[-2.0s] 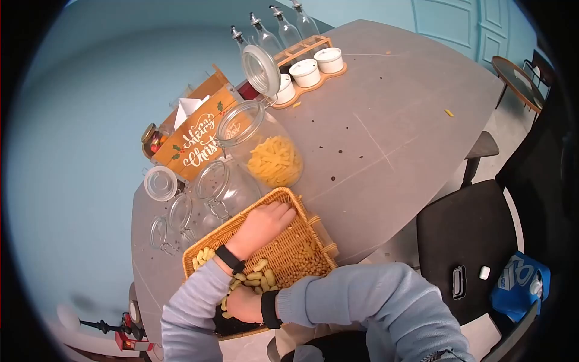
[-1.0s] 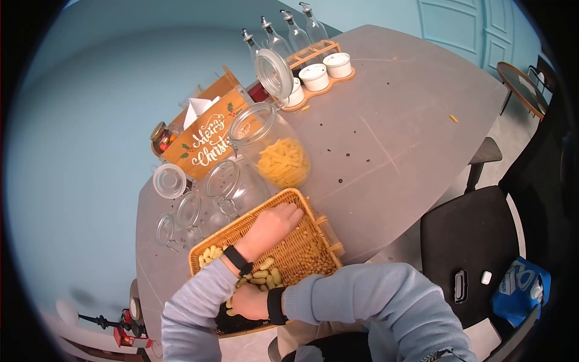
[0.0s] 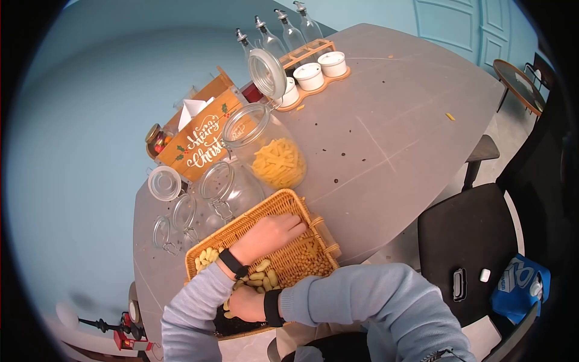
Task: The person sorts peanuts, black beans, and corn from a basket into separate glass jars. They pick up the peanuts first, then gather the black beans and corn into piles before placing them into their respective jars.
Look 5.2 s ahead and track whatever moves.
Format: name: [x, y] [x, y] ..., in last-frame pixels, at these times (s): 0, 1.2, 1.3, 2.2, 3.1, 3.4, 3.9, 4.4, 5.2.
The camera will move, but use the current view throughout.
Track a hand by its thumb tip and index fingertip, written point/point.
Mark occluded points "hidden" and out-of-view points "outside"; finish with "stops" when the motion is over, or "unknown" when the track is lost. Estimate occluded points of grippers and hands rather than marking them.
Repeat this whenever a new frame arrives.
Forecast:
yellow penne pasta piece: hidden [238, 150] [233, 122] hidden hidden hidden hidden hidden hidden
yellow penne pasta pieces: hidden hidden hidden hidden [309, 238] [306, 237] [236, 120] hidden hidden
left hand: [294, 234]/[298, 229] [247, 154]/[244, 145] [236, 128]/[232, 120] [297, 247]/[300, 239] [313, 245]/[304, 238] [309, 244]/[302, 236] [239, 126]/[230, 117] [276, 233]/[275, 222] [251, 243]/[257, 238]

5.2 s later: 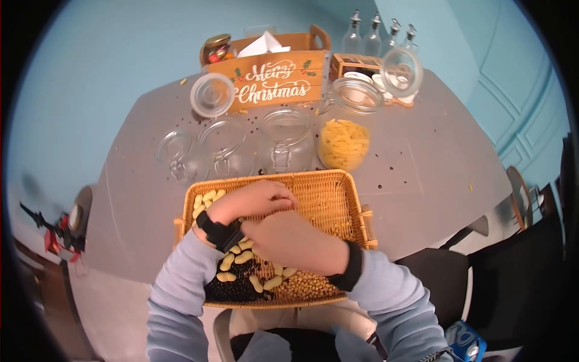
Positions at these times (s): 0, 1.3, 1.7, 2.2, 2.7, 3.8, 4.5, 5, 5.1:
handful of peanuts: hidden [288, 258] [291, 233] [286, 255] hidden [206, 117] [212, 171] stops
handful of peanuts: hidden hidden hidden hidden hidden hidden [232, 250] [246, 245] [246, 246]
left hand: [291, 206]/[295, 204] [290, 204]/[295, 200] [289, 206]/[295, 202] [289, 205]/[294, 200] [290, 206]/[294, 200] [288, 201]/[294, 197] [279, 202]/[286, 199] stops
right hand: [261, 245]/[256, 235] [287, 276]/[282, 265] [287, 242]/[287, 227] [272, 266]/[262, 238] [276, 251]/[264, 240] [195, 130]/[194, 122] [256, 270]/[232, 245] [253, 252]/[243, 237] [252, 251]/[246, 237]

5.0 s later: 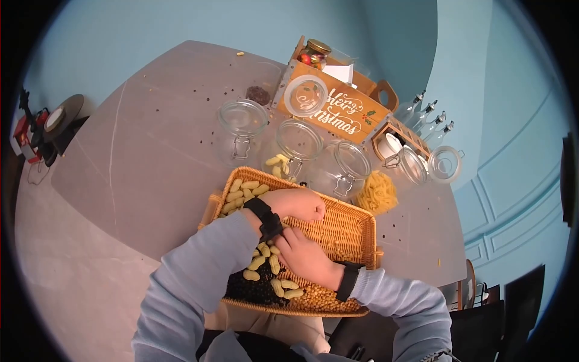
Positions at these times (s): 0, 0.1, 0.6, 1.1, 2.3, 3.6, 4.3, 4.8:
handful of peanuts: [276, 248] [276, 249] [311, 240] [301, 259] [280, 166] hidden hidden hidden
handful of peanuts: hidden hidden hidden hidden hidden [263, 211] [263, 211] [275, 212]
left hand: [318, 220]/[320, 218] [319, 220]/[320, 218] [318, 219]/[318, 217] [320, 218]/[320, 216] [305, 216]/[307, 213] [249, 202]/[242, 195] [252, 203]/[255, 185] [272, 230]/[272, 194]
right hand: [279, 257]/[277, 239] [278, 255]/[280, 240] [302, 239]/[305, 244] [307, 265]/[306, 254] [307, 228]/[307, 214] [297, 197]/[300, 195] [298, 131]/[303, 124] [292, 233]/[290, 215]

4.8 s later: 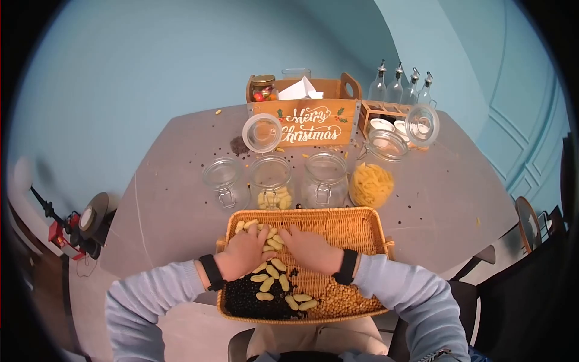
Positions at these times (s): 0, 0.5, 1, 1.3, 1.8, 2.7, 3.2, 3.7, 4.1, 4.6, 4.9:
handful of peanuts: [268, 239] [277, 233] [278, 235] [278, 235] [274, 186] [290, 195] hidden hidden hidden hidden hidden
handful of peanuts: hidden hidden hidden hidden [259, 231] [262, 234] [264, 236] [263, 236] [289, 158] hidden hidden
left hand: [274, 254]/[266, 225] [278, 243]/[274, 227] [279, 242]/[274, 232] [279, 241]/[274, 230] [287, 195]/[283, 190] [273, 237]/[270, 224] [257, 242]/[254, 227] [256, 245]/[259, 235] [278, 174]/[284, 157] [285, 217]/[282, 207] [291, 247]/[281, 227]
right hand: [295, 252]/[287, 237] [287, 240]/[283, 227] [288, 235]/[287, 228] [286, 237]/[287, 228] [288, 236]/[288, 227] [287, 237]/[286, 228] [287, 238]/[287, 229] [289, 235]/[287, 228] [290, 235]/[286, 227] [279, 233]/[279, 226] [277, 232]/[276, 233]

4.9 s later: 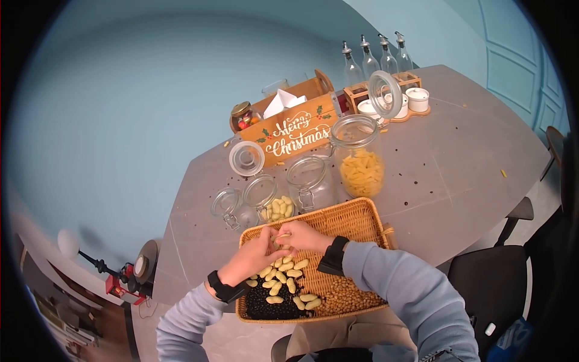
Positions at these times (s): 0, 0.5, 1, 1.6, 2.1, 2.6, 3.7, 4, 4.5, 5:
handful of peanuts: [276, 240] [279, 241] [259, 215] hidden hidden hidden hidden hidden hidden hidden
left hand: [286, 253]/[276, 237] [287, 245]/[275, 234] [259, 220]/[250, 217] [266, 246]/[263, 235] [261, 259]/[263, 253] [266, 258]/[267, 255] [260, 240]/[253, 235] [259, 275]/[255, 266] [270, 270]/[264, 261] [264, 262]/[260, 258]
right hand: [276, 241]/[278, 242] [276, 234]/[275, 239] [273, 230]/[268, 233] [281, 251]/[278, 243] [292, 260]/[283, 253] [287, 256]/[285, 246] [280, 237]/[285, 233] [280, 248]/[284, 245] [284, 268]/[276, 257] [284, 258]/[283, 248]

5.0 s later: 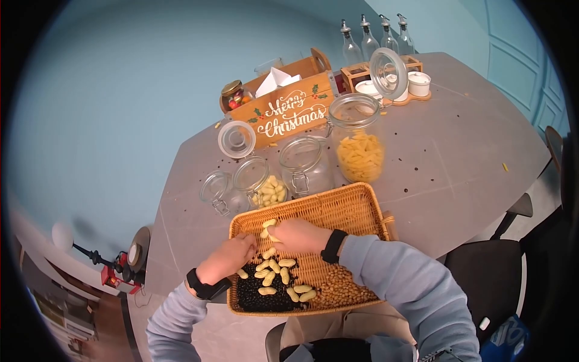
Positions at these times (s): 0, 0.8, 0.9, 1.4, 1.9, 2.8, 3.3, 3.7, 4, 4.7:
handful of peanuts: [266, 246] [270, 239] [268, 234] [265, 228] [269, 223] [272, 225] [262, 225] [237, 178] [247, 167] [268, 190]
left hand: [256, 251]/[252, 247] [273, 250]/[266, 240] [276, 255]/[269, 245] [260, 232]/[251, 226] [272, 234]/[258, 222] [270, 234]/[260, 228] [267, 230]/[259, 222] [248, 183]/[237, 182] [250, 167]/[241, 162] [250, 195]/[245, 192]
right hand: [277, 246]/[276, 236] [281, 235]/[280, 225] [281, 232]/[280, 222] [283, 226]/[283, 215] [284, 227]/[283, 217] [284, 229]/[282, 218] [284, 228]/[283, 216] [288, 228]/[282, 216] [286, 229]/[283, 215] [284, 231]/[282, 219]

